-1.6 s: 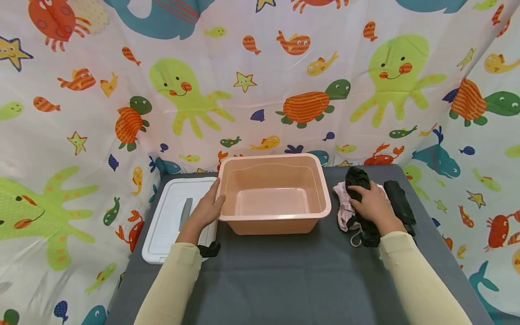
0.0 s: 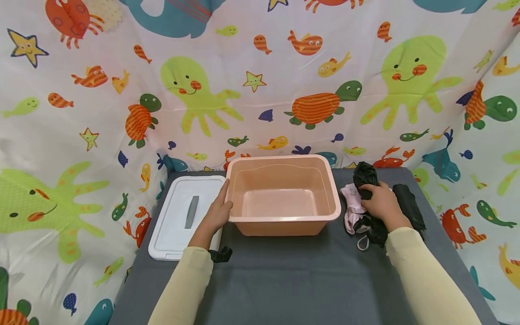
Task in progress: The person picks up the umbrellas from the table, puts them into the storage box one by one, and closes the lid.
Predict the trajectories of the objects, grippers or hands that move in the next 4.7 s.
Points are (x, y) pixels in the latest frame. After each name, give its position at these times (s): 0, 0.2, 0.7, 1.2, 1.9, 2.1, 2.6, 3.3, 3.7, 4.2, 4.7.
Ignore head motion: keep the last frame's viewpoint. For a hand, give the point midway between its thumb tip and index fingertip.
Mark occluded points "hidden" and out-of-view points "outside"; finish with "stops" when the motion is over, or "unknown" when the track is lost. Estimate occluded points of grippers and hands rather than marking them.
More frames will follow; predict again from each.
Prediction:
crumpled black folding umbrella: (368, 188) (367, 182) (357, 168) (338, 161) (304, 166) (295, 169) (278, 172) (270, 180) (267, 183) (260, 187) (256, 192)
right hand: (362, 194) (362, 189) (352, 178) (334, 173) (302, 177) (296, 179) (281, 182) (272, 189) (268, 192) (259, 194) (251, 195)

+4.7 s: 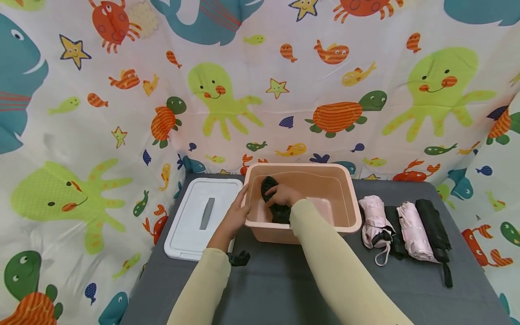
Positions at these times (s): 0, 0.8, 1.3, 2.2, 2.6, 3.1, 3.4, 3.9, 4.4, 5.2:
right hand: (267, 199) (264, 203) (271, 199) (290, 191) (302, 186) (319, 182) (329, 182) (350, 185) (363, 192) (369, 207)

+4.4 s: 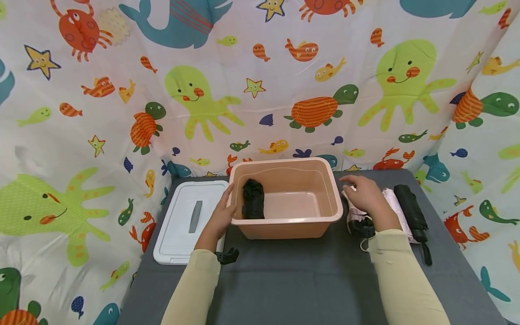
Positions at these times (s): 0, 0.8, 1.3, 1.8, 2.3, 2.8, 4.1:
right hand: (342, 183) (349, 196) (351, 200) (350, 204) (347, 206) (348, 208) (352, 200)

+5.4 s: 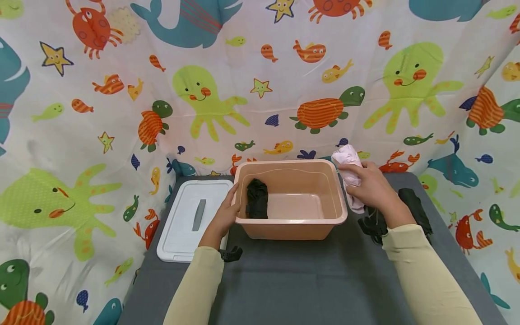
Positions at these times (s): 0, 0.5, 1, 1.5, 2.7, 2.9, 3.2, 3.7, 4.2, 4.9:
pink folding umbrella: (352, 178) (335, 174) (315, 175) (302, 180) (286, 187) (283, 188) (280, 193) (274, 197) (270, 199) (272, 202)
right hand: (343, 178) (327, 178) (310, 181) (298, 184) (282, 191) (279, 192) (278, 195) (272, 196) (267, 198) (272, 203)

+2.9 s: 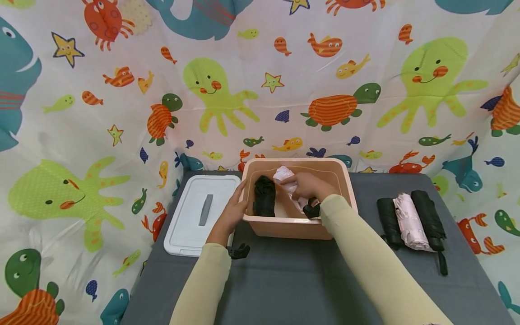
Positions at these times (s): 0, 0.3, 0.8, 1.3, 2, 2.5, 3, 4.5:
pink folding umbrella: (292, 187) (289, 191) (283, 195) (278, 197) (280, 200) (285, 201) stops
right hand: (288, 191) (287, 193) (280, 195) (275, 196) (280, 201) (284, 194) (294, 189) (346, 188)

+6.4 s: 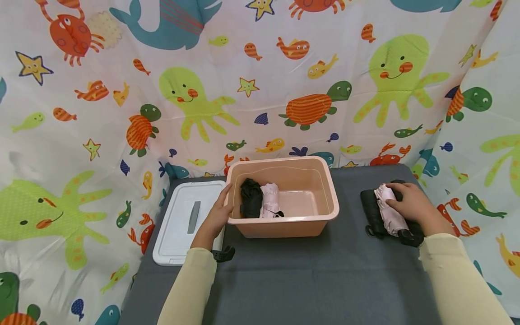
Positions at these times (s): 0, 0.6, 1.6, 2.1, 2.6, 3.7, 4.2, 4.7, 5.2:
long black sleeved umbrella: (407, 205) (407, 205) (407, 204) (410, 203) (407, 198) (374, 179) (355, 175) (332, 170) (316, 171)
right hand: (386, 193) (395, 198) (395, 201) (399, 200) (397, 192) (365, 174) (347, 172) (327, 167) (312, 167)

